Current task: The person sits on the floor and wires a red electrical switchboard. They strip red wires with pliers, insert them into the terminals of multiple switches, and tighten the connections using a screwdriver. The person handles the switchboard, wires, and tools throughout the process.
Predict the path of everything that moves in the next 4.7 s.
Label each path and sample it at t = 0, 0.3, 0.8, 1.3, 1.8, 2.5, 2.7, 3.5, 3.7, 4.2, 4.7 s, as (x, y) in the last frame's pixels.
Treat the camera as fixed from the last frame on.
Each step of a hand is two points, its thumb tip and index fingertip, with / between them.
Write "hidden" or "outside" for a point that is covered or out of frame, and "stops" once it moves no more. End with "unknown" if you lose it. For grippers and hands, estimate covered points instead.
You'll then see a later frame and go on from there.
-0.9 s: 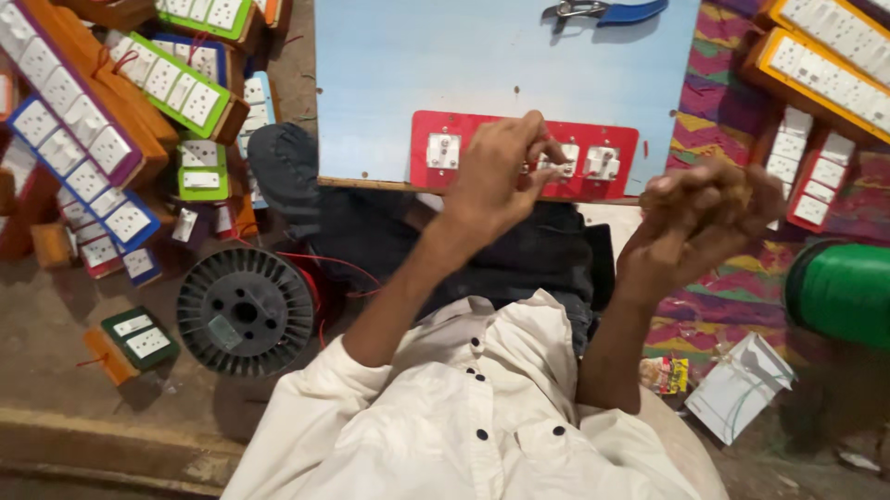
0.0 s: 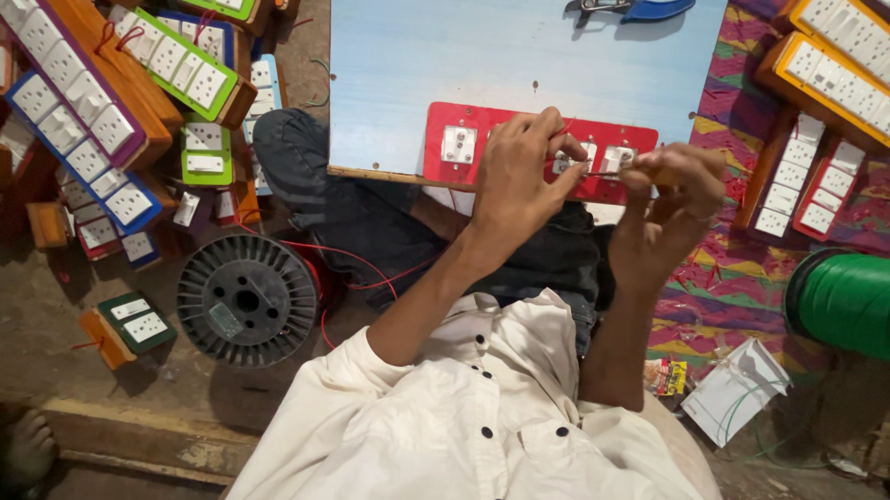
thin screwdriver: (622, 175) (619, 175) (612, 175) (611, 180) (600, 184) (591, 177) (593, 182) (602, 202) (602, 203) (603, 207) hidden
left hand: (581, 166)/(560, 142) (582, 166)/(561, 141) (581, 168)/(561, 144) (578, 166)/(561, 147) (564, 167)/(559, 153) (560, 187)/(546, 170) (562, 198)/(551, 181) (572, 209)/(560, 197) (577, 212)/(560, 200) (575, 210)/(563, 199) (571, 203)/(555, 195)
right hand: (634, 177)/(665, 165) (655, 183)/(700, 168) (641, 172)/(691, 160) (629, 183)/(666, 183) (604, 187)/(630, 192) (607, 170)/(651, 161) (602, 176)/(642, 169) (596, 184)/(619, 186) (593, 191)/(613, 198) (600, 195)/(616, 197) (587, 184)/(602, 187)

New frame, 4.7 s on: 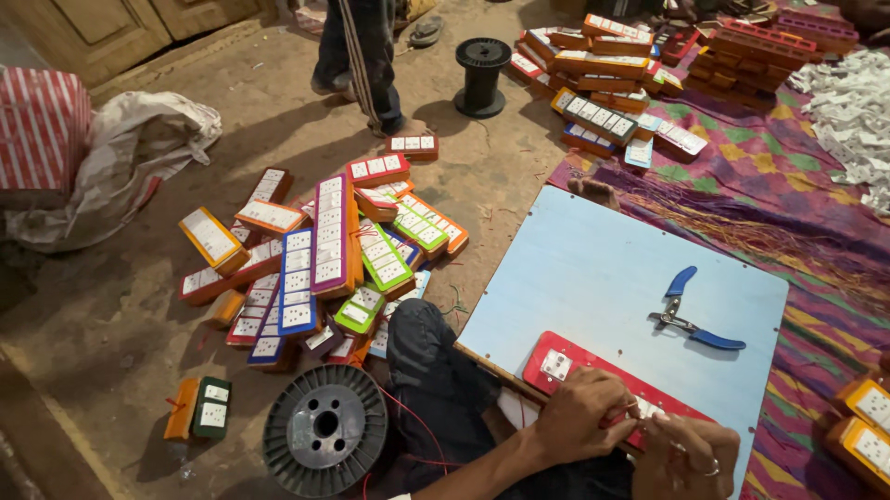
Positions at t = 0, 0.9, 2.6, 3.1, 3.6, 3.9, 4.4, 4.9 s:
left hand: (635, 425)/(622, 413) (632, 412)/(621, 397) (627, 401)/(635, 395) (638, 421)/(637, 412) (634, 417)/(652, 398) (639, 413)/(657, 392) stops
right hand: (650, 416)/(662, 421) (657, 397)/(671, 396) unknown

